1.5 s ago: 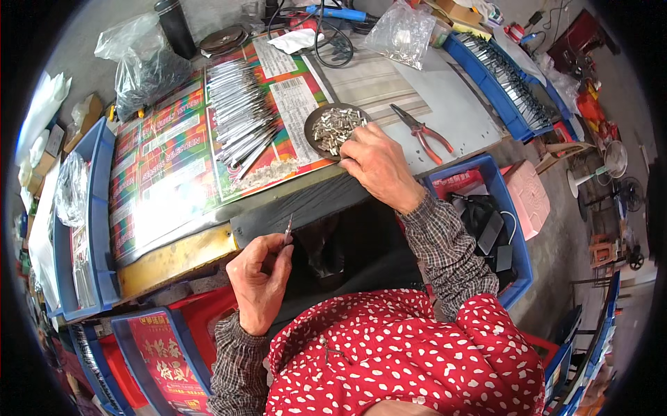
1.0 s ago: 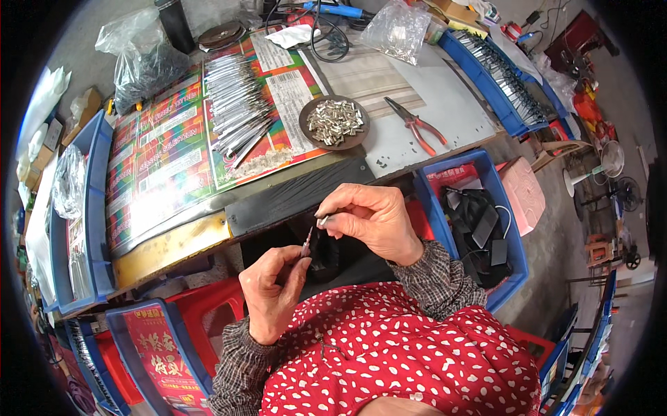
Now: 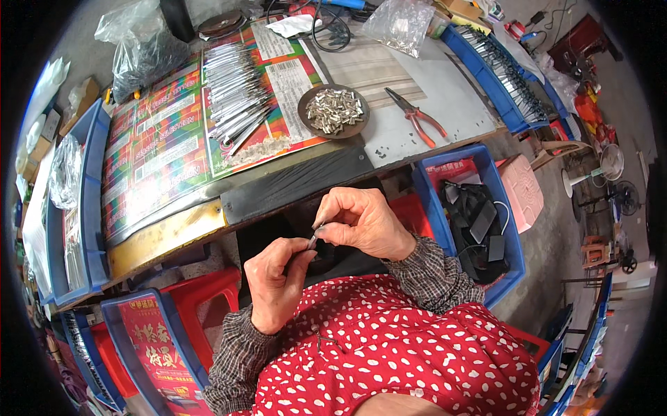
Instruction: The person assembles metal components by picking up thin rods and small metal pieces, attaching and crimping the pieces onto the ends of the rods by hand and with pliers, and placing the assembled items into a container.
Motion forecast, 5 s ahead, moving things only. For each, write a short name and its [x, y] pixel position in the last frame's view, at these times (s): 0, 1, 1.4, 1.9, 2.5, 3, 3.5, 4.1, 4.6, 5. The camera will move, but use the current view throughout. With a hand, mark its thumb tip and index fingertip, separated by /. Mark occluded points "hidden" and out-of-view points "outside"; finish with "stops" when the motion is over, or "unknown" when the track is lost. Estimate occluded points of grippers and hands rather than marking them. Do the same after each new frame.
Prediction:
small metal piece: [318, 228] [315, 228] hidden hidden hidden hidden [307, 222] [311, 230] [314, 223] [296, 216]
right hand: [317, 235]/[318, 227] [311, 228]/[314, 224] [310, 231]/[319, 229] [315, 235]/[321, 236] [304, 226]/[317, 226] [308, 236]/[321, 236] [311, 227]/[310, 220] [313, 225]/[313, 223] [312, 226]/[309, 217] [308, 242]/[313, 243]

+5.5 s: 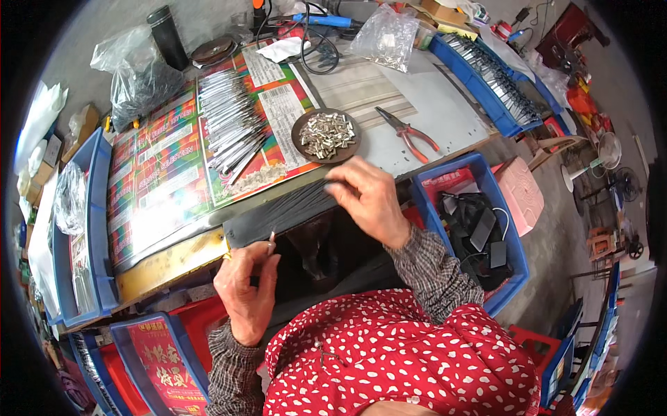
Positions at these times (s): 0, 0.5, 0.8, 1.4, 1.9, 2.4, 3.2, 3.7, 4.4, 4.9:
thin metal rod: [271, 245] [219, 200] hidden hidden hidden hidden hidden hidden [301, 275] [302, 275]
thin metal rod: hidden hidden hidden hidden [260, 165] [257, 166] [305, 258] [308, 260] [303, 259] hidden
thin metal rod: hidden hidden hidden [258, 162] [267, 171] [269, 176] [251, 170] stops
small metal piece: hidden hidden hidden hidden [326, 186] [332, 196] [314, 244] [316, 247] hidden hidden
left hand: [271, 257]/[266, 250] [220, 204]/[218, 200] [238, 175]/[234, 164] [244, 171]/[240, 164] [258, 179]/[254, 169] [258, 188]/[252, 180] [300, 267]/[296, 260] [304, 269]/[301, 263] stops
right hand: [331, 188]/[331, 176] [332, 168]/[330, 153] [330, 166]/[330, 155] [328, 166]/[333, 157] [330, 188]/[336, 177] [334, 200]/[337, 192] [321, 240]/[316, 234] [314, 255]/[311, 251] [305, 258]/[309, 253] [301, 258]/[308, 255]

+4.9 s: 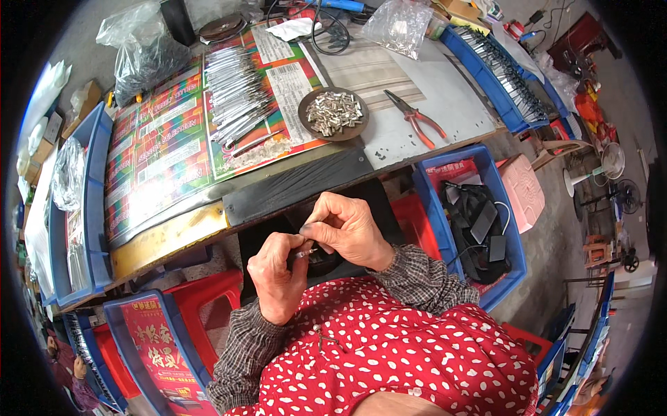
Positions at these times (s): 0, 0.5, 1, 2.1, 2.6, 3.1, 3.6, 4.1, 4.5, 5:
thin metal rod: [302, 254] [303, 255] [301, 251] [296, 251] [296, 250] [292, 251] [289, 252] [286, 246] hidden hidden
thin metal rod: hidden hidden hidden [306, 240] [304, 242] [302, 243] [303, 243] [301, 230] [257, 214] [292, 231]
small metal piece: hidden hidden hidden hidden hidden hidden hidden [303, 218] [257, 198] [294, 219]
left hand: [306, 246]/[299, 243] [306, 242]/[300, 242] [304, 243]/[298, 242] [305, 241]/[298, 242] [303, 242]/[293, 245] [309, 250]/[300, 251] [307, 250]/[302, 252] [298, 244]/[298, 241] [271, 217]/[279, 218] [302, 240]/[305, 232]
right hand: [302, 235]/[309, 233] [303, 232]/[309, 228] [304, 226]/[310, 227] [300, 226]/[309, 227] [297, 231]/[308, 230] [301, 234]/[311, 236] [303, 228]/[306, 230] [305, 223]/[302, 215] [347, 148]/[351, 132] [298, 213]/[295, 206]

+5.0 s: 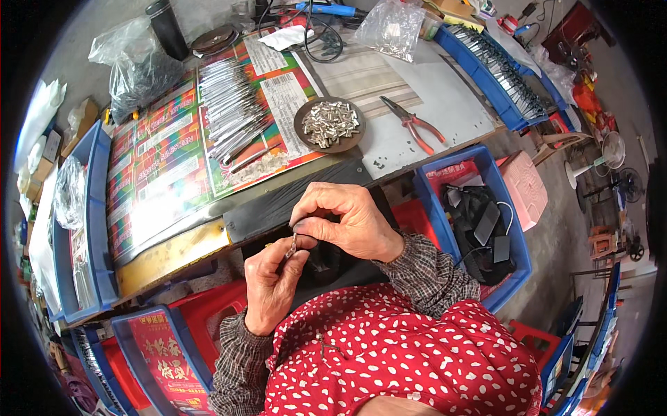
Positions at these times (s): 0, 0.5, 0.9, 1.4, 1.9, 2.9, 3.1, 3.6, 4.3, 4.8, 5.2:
red-handled pliers: [409, 121] [409, 121] [409, 121] [410, 120] [390, 208] [346, 257] [338, 255] [344, 265] [339, 259] [342, 261] [342, 264]
thin metal rod: hidden hidden hidden [286, 268] [278, 272] [282, 287] [299, 280] [271, 276] [287, 272] [275, 272] [276, 272]
thin metal rod: [294, 244] [297, 252] [299, 245] [307, 243] [300, 245] [301, 257] [294, 248] [301, 271] [294, 253] [299, 267] [299, 270]
small metal piece: [295, 234] [299, 242] [302, 232] [311, 226] [301, 229] [302, 245] [294, 236] [301, 256] [295, 241] [300, 250] [300, 254]
left hand: [304, 254]/[307, 245] [302, 260]/[305, 251] [304, 254]/[308, 245] [306, 257]/[313, 244] [303, 257]/[307, 252] [302, 267]/[300, 265] [296, 256]/[291, 253] [307, 281]/[304, 279] [297, 262]/[288, 265] [306, 273]/[304, 275] [310, 281]/[304, 283]
right hand: [299, 229]/[295, 221] [301, 230]/[305, 229] [347, 193]/[349, 170] [406, 134]/[417, 111] [391, 229]/[394, 215] [356, 268]/[357, 255] [348, 268]/[350, 254] [356, 274]/[350, 261] [348, 269]/[345, 254] [352, 271]/[347, 258] [355, 275]/[348, 264]

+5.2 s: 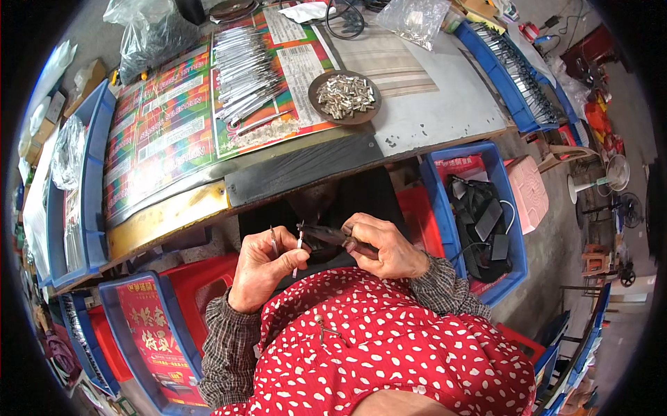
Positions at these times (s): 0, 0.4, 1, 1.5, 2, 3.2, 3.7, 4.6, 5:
red-handled pliers: [345, 239] [347, 227] [334, 201] [333, 201] [422, 116] [431, 102] stops
thin metal rod: [274, 242] [274, 240] [302, 249] [304, 249] hidden hidden hidden hidden hidden
thin metal rod: [299, 242] [299, 229] [321, 238] [322, 239] [263, 207] hidden [263, 191] [302, 239] [298, 243]
thin metal rod: [263, 123] [263, 123] [263, 123] [263, 123] [263, 123] [267, 124] [289, 172] [314, 224] [317, 232]
small metal piece: [301, 226] [301, 215] [327, 228] [329, 229] [265, 191] hidden hidden hidden hidden
small metal piece: hidden hidden hidden hidden hidden hidden [349, 134] [321, 219] [322, 222]
left hand: [309, 254]/[303, 256] [304, 241]/[302, 243] [319, 249]/[315, 248] [318, 251]/[316, 247] [274, 218]/[280, 216] [256, 130]/[254, 128] [280, 186]/[278, 179] [306, 234]/[307, 224] [316, 241]/[314, 236]
right hand: [355, 254]/[349, 241] [354, 248]/[353, 234] [334, 228]/[332, 214] [335, 227]/[332, 212] [415, 134]/[424, 127] [354, 134]/[354, 113] [352, 141]/[355, 129] [329, 219]/[323, 210] [324, 226]/[323, 222]

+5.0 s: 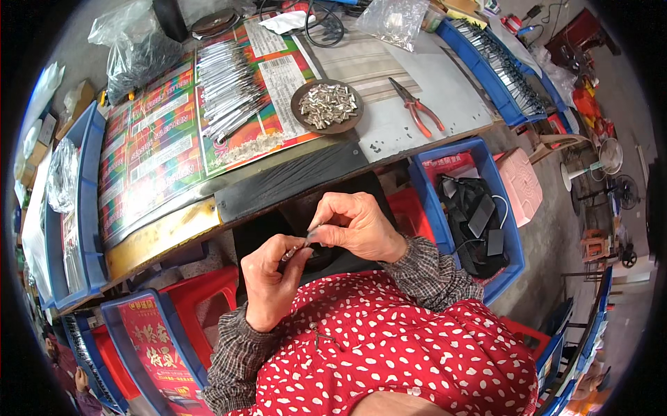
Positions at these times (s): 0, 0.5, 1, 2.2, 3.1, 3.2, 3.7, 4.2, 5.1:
thin metal rod: [289, 255] [300, 257] [300, 256] [283, 251] [285, 252] [285, 252] [286, 253] [287, 255] [154, 321]
thin metal rod: [306, 242] [305, 243] [304, 239] [303, 240] [306, 237] [306, 237] [308, 238] [303, 250] [151, 318]
left hand: [306, 251]/[304, 246] [304, 246]/[298, 246] [300, 244]/[297, 240] [307, 246]/[300, 246] [304, 247]/[300, 245] [304, 247]/[300, 245] [304, 249]/[300, 248] [308, 256]/[303, 256] [155, 320]/[155, 318]
right hand: [312, 236]/[311, 233] [304, 234]/[314, 233] [304, 227]/[312, 228] [305, 229]/[309, 227] [315, 219]/[313, 217] [315, 219]/[314, 218] [317, 222]/[318, 219] [303, 243]/[310, 243] [310, 223]/[310, 219]

